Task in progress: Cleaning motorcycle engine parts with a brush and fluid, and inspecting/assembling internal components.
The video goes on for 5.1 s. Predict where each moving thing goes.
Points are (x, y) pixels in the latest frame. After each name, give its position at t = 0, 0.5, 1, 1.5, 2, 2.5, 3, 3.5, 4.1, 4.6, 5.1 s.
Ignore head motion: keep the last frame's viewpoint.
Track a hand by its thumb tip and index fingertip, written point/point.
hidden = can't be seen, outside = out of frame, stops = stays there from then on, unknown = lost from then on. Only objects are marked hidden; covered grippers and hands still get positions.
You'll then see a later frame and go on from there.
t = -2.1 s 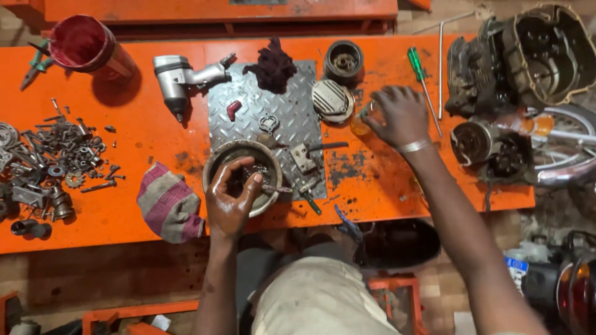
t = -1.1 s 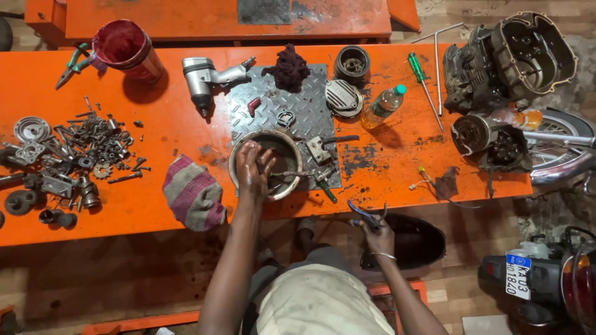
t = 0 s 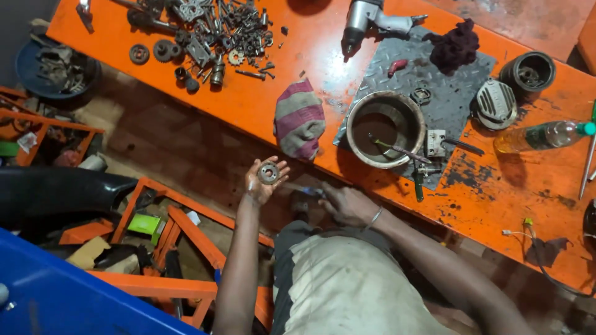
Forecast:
round metal gear: (268, 173) (270, 164) (275, 160) (278, 160) (274, 160) (269, 156) (277, 157) (275, 157) (275, 155) (266, 136) (223, 76)
blue air blow gun: (315, 194) (314, 173) (320, 171) (323, 167) (311, 174) (318, 175) (321, 161) (329, 163) (320, 174) (336, 185) (455, 262)
left hand: (256, 159)/(276, 158) (259, 150)/(281, 148) (264, 145)/(282, 143) (268, 145)/(278, 143) (264, 141)/(290, 143) (258, 137)/(287, 141) (269, 137)/(295, 143) (272, 139)/(274, 143) (270, 139)/(280, 142) (253, 116)/(279, 122) (227, 73)/(227, 70)
right hand: (324, 198)/(327, 179) (321, 183)/(323, 170) (323, 184)/(327, 169) (325, 181)/(330, 167) (313, 191)/(316, 170) (320, 186)/(325, 174) (320, 175)/(324, 164) (327, 177)/(333, 159) (325, 183)/(330, 166) (342, 211)/(346, 186) (437, 251)/(447, 256)

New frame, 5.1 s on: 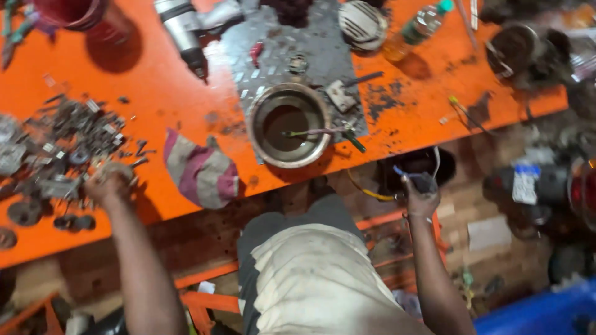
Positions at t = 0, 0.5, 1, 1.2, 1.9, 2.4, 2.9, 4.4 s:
blue air blow gun: (421, 181) (457, 145) (439, 149) stops
green-headed toothbrush: (312, 132) (312, 132) (312, 132) (312, 132) (298, 130) (302, 122) (294, 134) (294, 132)
small metal shaft part: (346, 126) (346, 126) (342, 129) (341, 130) (274, 131) (271, 133) (278, 131) (282, 129)
left hand: (115, 168)/(113, 167) (118, 168)/(104, 164) (364, 145)/(358, 145) (353, 142)/(354, 114) (262, 119)/(277, 111) (253, 117)/(271, 109) (256, 112)/(277, 112) (257, 112)/(285, 115)
right hand: (404, 179)/(414, 176) (438, 135)/(445, 140) (422, 152)/(437, 145) (433, 168)/(445, 162) (317, 128)/(305, 115) (323, 137)/(307, 107) (318, 153)/(302, 126) (324, 153)/(308, 128)

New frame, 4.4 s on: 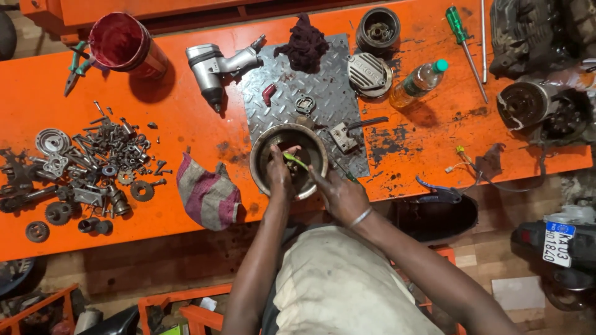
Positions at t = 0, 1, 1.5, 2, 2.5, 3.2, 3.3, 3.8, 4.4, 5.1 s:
green-headed toothbrush: (302, 165) (310, 166) (302, 164) (317, 164) (316, 165) (302, 177) (301, 166) (312, 163) (299, 163) (301, 171)
left hand: (268, 145)/(295, 148) (280, 151)/(290, 148) (287, 159)/(296, 154) (285, 153)/(290, 152) (284, 151)/(293, 151) (274, 147)/(298, 154) (277, 147)/(299, 155) (280, 150)/(290, 151) (277, 150)/(297, 152) (271, 146)/(288, 150)
right hand: (325, 190)/(310, 166) (326, 180)/(315, 165) (323, 189)/(311, 165) (334, 185)/(321, 166) (330, 183)/(320, 166) (321, 203)/(308, 177) (319, 191)/(309, 167) (323, 173)/(327, 176) (316, 190)/(306, 165) (326, 197)/(312, 170)

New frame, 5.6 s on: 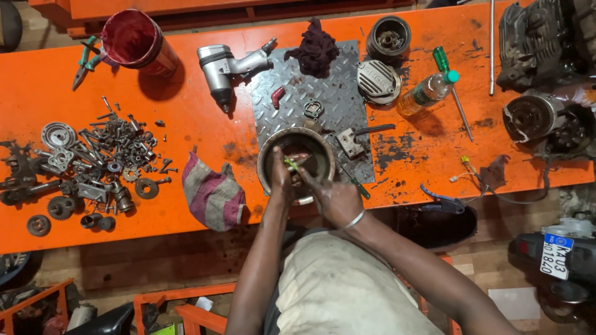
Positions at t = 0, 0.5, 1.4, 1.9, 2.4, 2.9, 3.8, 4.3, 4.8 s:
green-headed toothbrush: (298, 168) (313, 174) (322, 180) (322, 166) (311, 174) (320, 170) (317, 175) (312, 167) (318, 178)
small metal shaft part: (291, 165) (292, 162) (292, 161) (297, 160) (291, 162) (298, 162) (300, 163) (293, 167) (301, 158)
left hand: (274, 148)/(304, 157) (282, 149)/(297, 151) (289, 150)/(294, 153) (283, 154)/(297, 154) (280, 155)/(293, 153) (292, 152)/(302, 154) (294, 155)/(305, 156) (287, 154)/(304, 153) (295, 154)/(301, 147)
right hand: (317, 190)/(304, 168) (322, 184)/(327, 186) (337, 209)/(326, 184) (339, 198)/(331, 170) (330, 203)/(320, 179) (332, 188)/(330, 175) (330, 185)/(329, 175) (328, 196)/(320, 169) (328, 184)/(330, 183)

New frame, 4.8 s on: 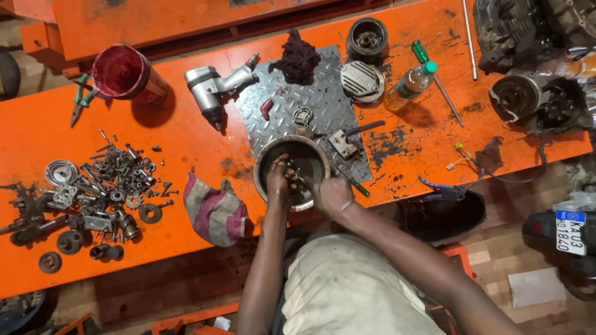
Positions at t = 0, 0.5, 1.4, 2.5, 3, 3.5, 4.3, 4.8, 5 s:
green-headed toothbrush: (307, 183) (297, 177) (291, 189) (292, 186) (310, 183) (303, 175) (312, 179) (302, 164) (306, 168)
left hand: (281, 164)/(286, 155) (283, 167)/(291, 163) (266, 160)/(281, 155) (267, 161)/(286, 175) (301, 172)/(302, 172) (292, 169)/(295, 162) (293, 171)/(293, 155) (298, 170)/(299, 161) (292, 163)/(293, 159)
right hand: (318, 188)/(320, 187) (311, 198)/(301, 173) (310, 213)/(296, 187) (311, 213)/(297, 184) (319, 187)/(323, 189) (319, 199)/(310, 176) (331, 196)/(319, 177) (317, 186)/(308, 163) (321, 178)/(313, 165)

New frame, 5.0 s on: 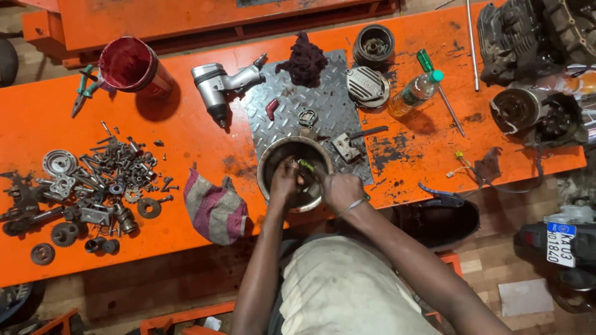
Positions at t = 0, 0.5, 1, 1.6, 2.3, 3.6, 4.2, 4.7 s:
green-headed toothbrush: (310, 168) (309, 170) (294, 199) (294, 199) hidden hidden hidden hidden
small metal shaft part: (296, 169) (293, 170) (288, 174) (288, 161) (297, 165) (325, 163) (322, 168) (324, 164)
plastic bottle with green cap: (414, 94) (414, 94) (414, 94) (417, 92) (401, 126) (380, 176) (367, 166) (347, 175)
left hand: (297, 163)/(297, 159) (290, 163)/(295, 164) (280, 163)/(292, 171) (291, 158)/(289, 154) (288, 156)/(295, 156) (330, 159)/(325, 157) (323, 172)/(323, 166) (327, 164)/(318, 159)
right hand: (325, 180)/(318, 166) (319, 188)/(317, 169) (377, 113)/(376, 91) (399, 100)/(405, 88) (399, 139)/(413, 113) (368, 185)/(389, 160) (364, 177)/(381, 153) (354, 178)/(365, 160)

